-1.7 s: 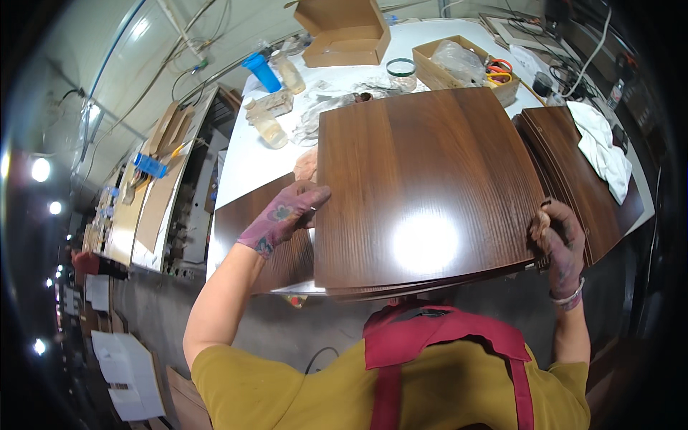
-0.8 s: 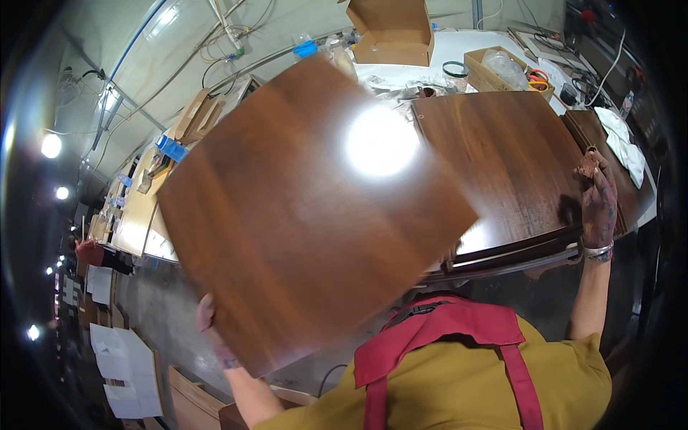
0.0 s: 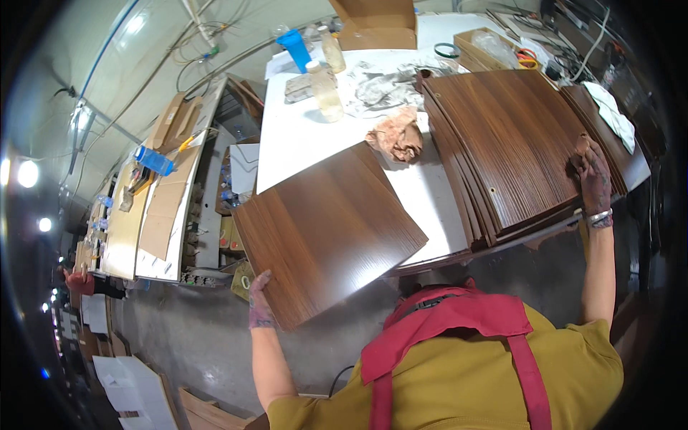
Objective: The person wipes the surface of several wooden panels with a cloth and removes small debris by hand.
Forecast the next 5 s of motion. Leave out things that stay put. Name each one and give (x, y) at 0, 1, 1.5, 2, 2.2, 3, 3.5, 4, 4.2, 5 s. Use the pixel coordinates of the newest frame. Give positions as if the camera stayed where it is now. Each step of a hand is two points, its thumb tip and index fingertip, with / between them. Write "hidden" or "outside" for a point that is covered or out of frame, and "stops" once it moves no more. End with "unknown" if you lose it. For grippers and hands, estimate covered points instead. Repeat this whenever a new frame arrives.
glossy dark wooden panel: (326, 233) (340, 217) (354, 185) stops
stained peach cloth: (396, 135) (396, 135) (396, 135) (393, 65) (494, 118) (556, 91) (541, 55) (436, 32) (399, 135) (417, 151)
small folded brown pad: (582, 146) (581, 158) (596, 129) (581, 135) (577, 137) (589, 133) (595, 136) (593, 133) (592, 136) (443, 64)
left hand: (266, 273)/(275, 265) (336, 161)/(324, 160) (406, 136)/(392, 111) (400, 93)/(392, 93) (468, 156)/(471, 116) (529, 102)/(535, 77) (532, 75)/(528, 58) (425, 49)/(418, 45) (396, 109)/(387, 111) (520, 153)/(511, 121)
right hand: (592, 153)/(584, 139) (586, 160)/(582, 148) (602, 132)/(594, 121) (590, 135)/(578, 129) (584, 138)/(574, 130) (597, 134)/(585, 127) (603, 140)/(591, 130) (603, 138)/(591, 126) (602, 137)/(590, 126) (450, 66)/(444, 62)

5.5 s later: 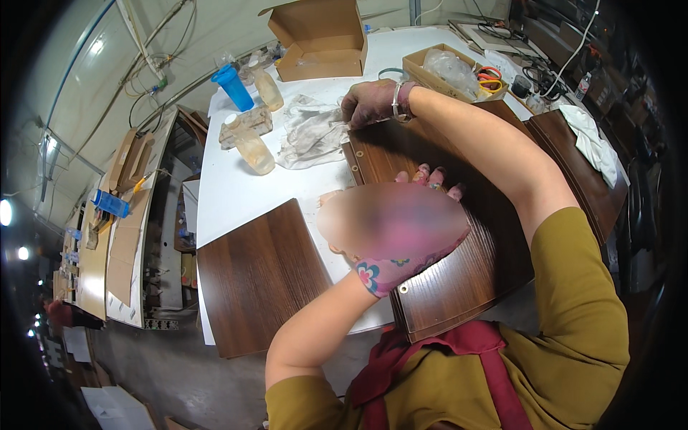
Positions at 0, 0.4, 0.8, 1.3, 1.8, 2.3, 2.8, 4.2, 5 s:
glossy dark wooden panel: (446, 215) (446, 215) (446, 215) (446, 215) (446, 215) (446, 215) (453, 210) (467, 211) (508, 206)
small folded brown pad: (347, 118) (352, 117) (432, 99) (496, 88) (498, 97) (498, 95) (517, 105) (511, 96) (564, 197)
left hand: (459, 228)/(453, 185) (457, 228)/(452, 186) (448, 229)/(450, 189) (427, 228)/(434, 190) (430, 226)/(434, 189) (431, 226)/(435, 189) (429, 126)/(420, 100) (427, 131)/(429, 101) (494, 186)/(501, 153)
right hand: (352, 130)/(347, 123) (360, 129)/(353, 124) (442, 111)/(432, 106) (498, 96)/(495, 91) (498, 104)/(496, 101) (500, 102)/(498, 98) (519, 111)/(514, 105) (511, 98)/(509, 92) (568, 206)/(564, 199)

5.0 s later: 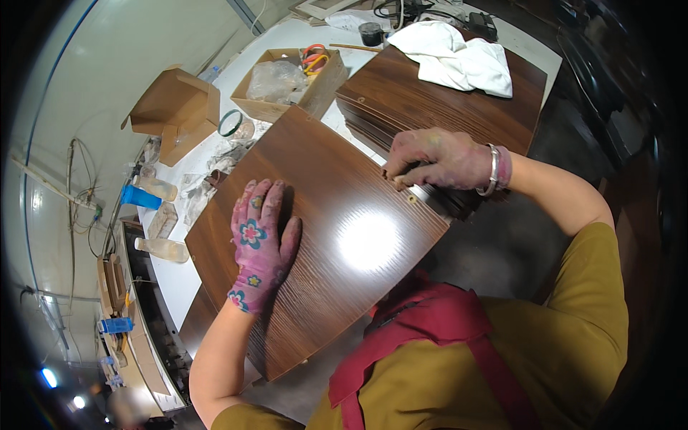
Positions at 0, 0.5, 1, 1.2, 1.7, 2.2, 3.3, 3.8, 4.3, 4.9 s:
glossy dark wooden panel: (314, 231) (316, 243) (303, 257) (302, 263) (295, 280) (242, 334) (252, 301) (251, 289) stops
small folded brown pad: (392, 178) (483, 214) (393, 289) (454, 222) (291, 362) (248, 334) (197, 280) (178, 224) (180, 232) (176, 228)
left hand: (290, 220)/(279, 184) (248, 212)/(231, 180) (231, 251)/(222, 227) (232, 249)/(226, 229) (237, 247)/(231, 228) (325, 339)/(306, 301) (361, 350)/(328, 312) stops
right hand: (402, 187)/(397, 179) (481, 230)/(479, 216) (407, 287)/(408, 279) (449, 235)/(456, 217) (299, 370)/(297, 369) (259, 343)/(245, 332) (211, 282)/(210, 285) (182, 224)/(180, 224) (184, 234)/(185, 232) (180, 229)/(177, 228)

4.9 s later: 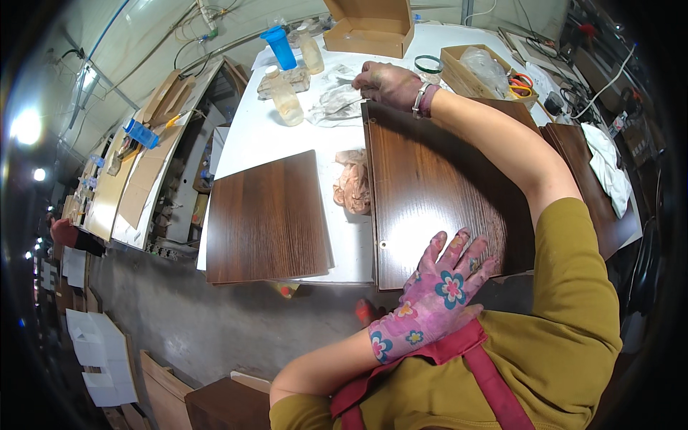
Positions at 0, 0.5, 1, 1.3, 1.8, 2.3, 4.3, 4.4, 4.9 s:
glossy dark wooden panel: (451, 188) (451, 188) (451, 188) (451, 188) (451, 188) (451, 188) (467, 196) (484, 203) (486, 197)
stained peach cloth: (353, 182) (353, 182) (353, 182) (353, 182) (353, 182) (340, 161) (371, 280) (371, 321) (518, 255)
small folded brown pad: (359, 86) (364, 83) (359, 90) (352, 94) (433, 72) (521, 188) (509, 151) (517, 155) (520, 143)
left hand: (480, 305)/(489, 254) (480, 305)/(491, 254) (478, 306)/(491, 255) (479, 306)/(491, 255) (336, 188)/(332, 167) (345, 146)/(339, 136) (348, 329)/(387, 292) (354, 370)/(374, 322) (522, 298)/(547, 264)
right hand: (362, 91)/(359, 87) (362, 87)/(360, 83) (358, 95)/(360, 90) (351, 100)/(352, 95) (427, 73)/(424, 65) (529, 184)/(525, 172) (527, 148)/(508, 138) (516, 146)/(506, 140) (529, 141)/(519, 135)

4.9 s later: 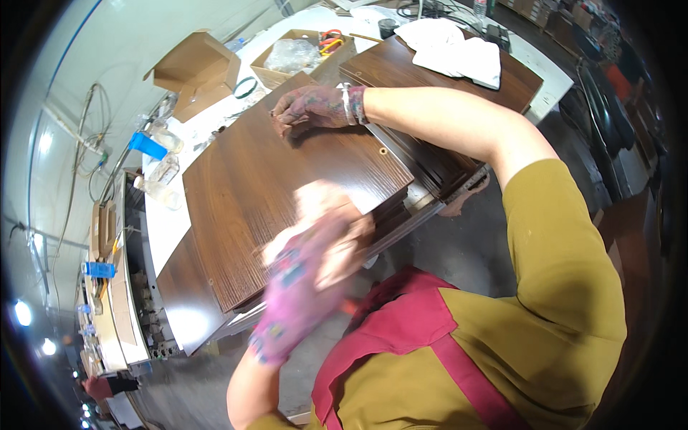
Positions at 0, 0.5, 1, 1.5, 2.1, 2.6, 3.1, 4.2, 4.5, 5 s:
glossy dark wooden panel: (290, 188) (287, 174) (287, 174) (287, 174) (287, 174) (247, 154) (302, 187) (291, 187) stops
stained peach cloth: (328, 228) (221, 120) (324, 112) (283, 31) (389, 52) stops
small folded brown pad: (281, 125) (459, 65) (342, 198) (337, 193) (300, 175) (381, 97) (397, 33) (248, 106) (183, 148) hidden
left hand: (342, 272)/(345, 226) (186, 106)/(171, 74) (347, 134)/(367, 100) (285, 15)/(281, 10) (231, 121)/(223, 114) (186, 97)/(184, 101) (165, 285)/(153, 238) (247, 228)/(238, 195) (236, 216)/(231, 196) (180, 197)/(171, 179)
right hand: (286, 116)/(278, 118) (465, 58)/(448, 44) (347, 198)/(339, 193) (343, 192)/(334, 184) (304, 197)/(300, 183) (392, 100)/(384, 88) (425, 25)/(411, 18) (244, 102)/(242, 101) (181, 141)/(178, 142) (190, 172)/(185, 154)

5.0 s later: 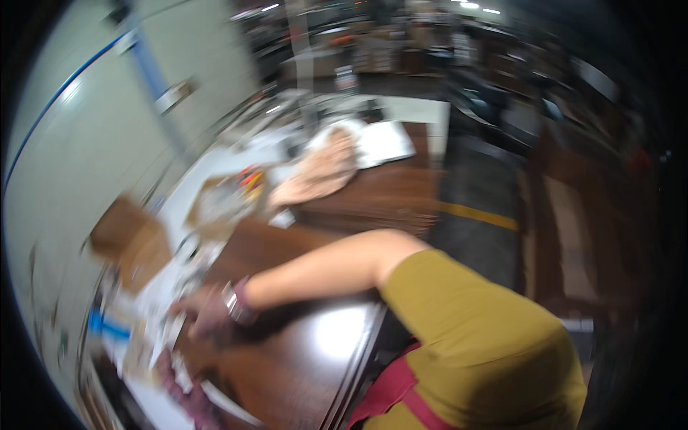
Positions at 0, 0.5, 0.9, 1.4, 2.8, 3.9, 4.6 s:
small folded brown pad: hidden hidden hidden hidden (172, 325) (233, 214) (256, 203)
left hand: (200, 363)/(179, 348) (263, 309)/(261, 288) (364, 295)/(367, 271) (261, 317)/(253, 294) (291, 347)/(276, 325) (277, 355)/(265, 331) (277, 351)/(261, 328)
right hand: (197, 335)/(179, 318) (209, 275)/(207, 287) (231, 270)/(225, 270) (293, 285)/(278, 276) (176, 331)/(172, 323) (245, 221)/(235, 219) (256, 206)/(258, 200)

